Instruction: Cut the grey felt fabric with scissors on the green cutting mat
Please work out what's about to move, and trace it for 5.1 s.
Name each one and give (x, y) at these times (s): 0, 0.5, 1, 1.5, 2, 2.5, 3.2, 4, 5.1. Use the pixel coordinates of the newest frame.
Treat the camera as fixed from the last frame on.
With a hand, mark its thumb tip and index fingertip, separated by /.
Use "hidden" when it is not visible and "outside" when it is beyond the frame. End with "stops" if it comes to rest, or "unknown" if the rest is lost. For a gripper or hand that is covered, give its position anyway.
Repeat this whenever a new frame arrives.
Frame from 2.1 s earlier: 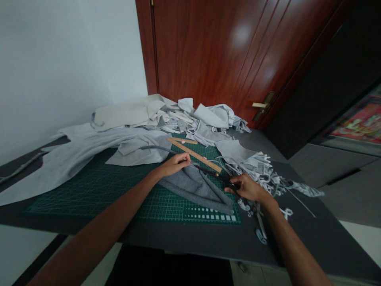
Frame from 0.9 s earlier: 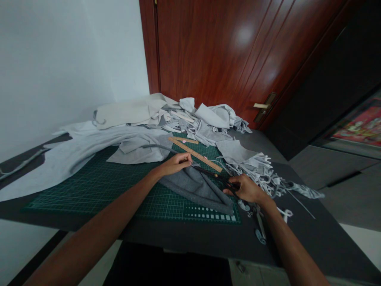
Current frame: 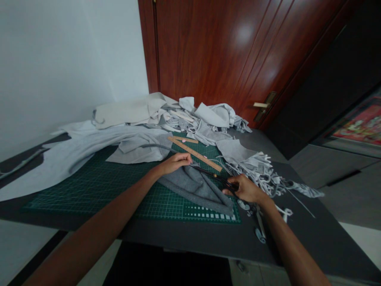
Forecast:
right hand: (222, 192)/(235, 193) (222, 192)/(234, 192) (224, 189)/(236, 191) (225, 187)/(237, 190) (224, 188)/(235, 191) (223, 187)/(233, 189) (222, 188)/(232, 189) (222, 186)/(234, 189) (226, 183)/(237, 187)

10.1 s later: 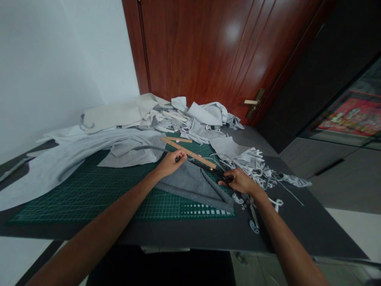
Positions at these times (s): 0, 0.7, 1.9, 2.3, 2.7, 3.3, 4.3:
left hand: (187, 157)/(186, 159) (185, 155)/(185, 158) (187, 156)/(186, 160) (186, 156)/(186, 160) (186, 156)/(185, 160) (185, 155)/(186, 159) (180, 154)/(182, 154)
right hand: (219, 182)/(230, 185) (219, 182)/(230, 186) (220, 187)/(228, 186) (219, 186)/(229, 186) (218, 184)/(225, 185) (215, 182)/(220, 185) (216, 181)/(223, 185)

